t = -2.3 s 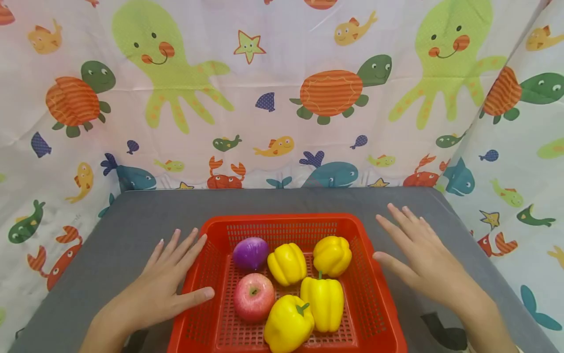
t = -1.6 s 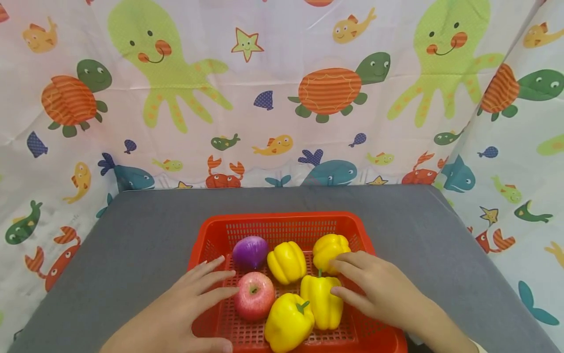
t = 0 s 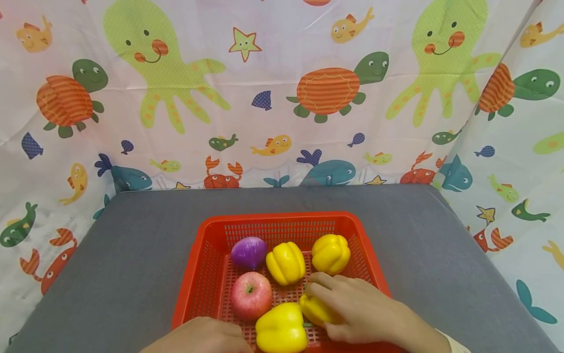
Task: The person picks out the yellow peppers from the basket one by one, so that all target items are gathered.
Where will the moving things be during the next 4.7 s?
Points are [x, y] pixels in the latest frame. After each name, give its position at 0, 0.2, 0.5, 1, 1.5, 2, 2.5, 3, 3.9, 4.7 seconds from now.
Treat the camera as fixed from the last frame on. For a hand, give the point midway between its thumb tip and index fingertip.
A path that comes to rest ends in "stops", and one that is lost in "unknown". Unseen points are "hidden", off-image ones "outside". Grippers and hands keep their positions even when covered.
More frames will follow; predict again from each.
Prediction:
yellow bell pepper: [321, 305] [322, 304] [323, 297] [330, 279] [341, 264] [355, 247] [370, 231] [384, 222] [389, 221] [383, 230]
right hand: [315, 307] [317, 306] [320, 300] [328, 282] [341, 266] [358, 253] [374, 243] [388, 234] [390, 231] [382, 241]

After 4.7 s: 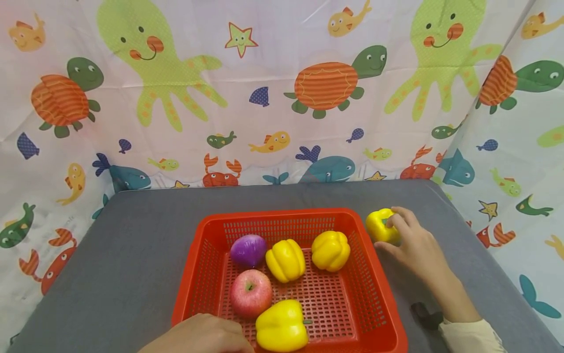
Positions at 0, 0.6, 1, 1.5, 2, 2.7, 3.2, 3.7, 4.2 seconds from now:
yellow bell pepper: [330, 251] [330, 251] [330, 251] [330, 251] [327, 251] [327, 254] [327, 256] [325, 257] [322, 260]
right hand: [382, 237] [382, 238] [377, 229] [338, 245] [322, 260] [322, 254] [322, 260] [319, 263] [318, 272]

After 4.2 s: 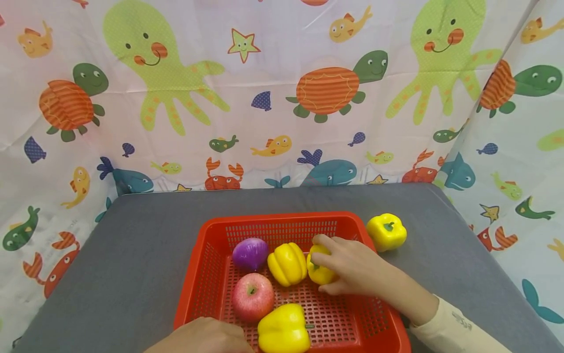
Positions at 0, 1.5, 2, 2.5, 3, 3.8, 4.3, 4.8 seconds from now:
yellow bell pepper: [324, 263] [349, 252] [363, 248] [382, 244] [397, 242] [413, 247] [407, 256] [400, 259]
right hand: [320, 275] [347, 268] [360, 263] [381, 256] [397, 255] [403, 246] [394, 254] [387, 258]

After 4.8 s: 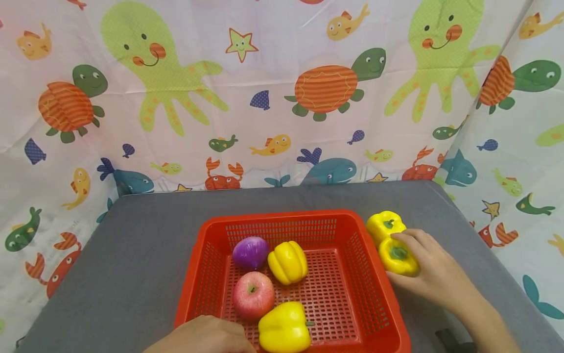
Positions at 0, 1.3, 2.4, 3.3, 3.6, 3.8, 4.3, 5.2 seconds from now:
right hand: [387, 255] [390, 258] [366, 234] [302, 253] [288, 255] [281, 258] [277, 258] [277, 271]

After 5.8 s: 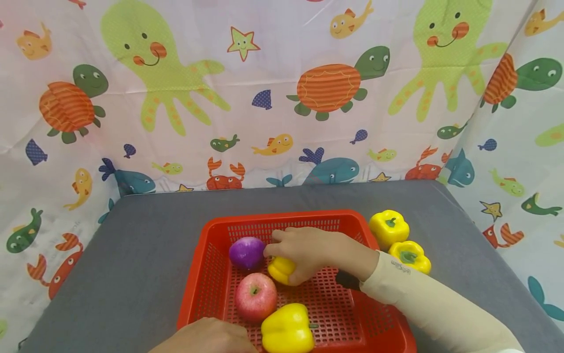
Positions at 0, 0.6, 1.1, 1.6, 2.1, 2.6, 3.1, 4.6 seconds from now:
yellow bell pepper: [286, 266] [295, 261] [307, 255] [322, 250] [339, 244] [356, 238] [375, 227] [434, 216]
right hand: [280, 268] [289, 261] [301, 255] [316, 249] [333, 243] [352, 238] [372, 228] [431, 217]

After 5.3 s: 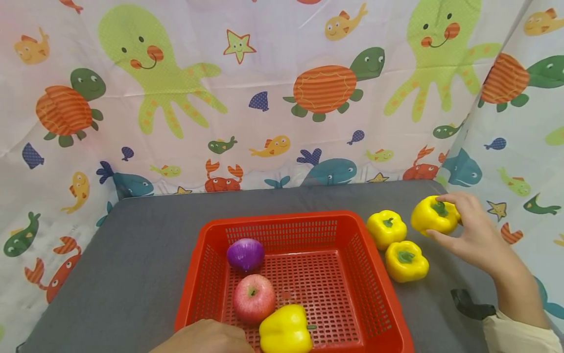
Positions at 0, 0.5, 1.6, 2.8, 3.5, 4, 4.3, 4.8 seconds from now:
yellow bell pepper: [434, 217] [428, 221] [423, 225] stops
right hand: [433, 217] [426, 220] [421, 226] [369, 244] [332, 314] [293, 340] [275, 350] outside

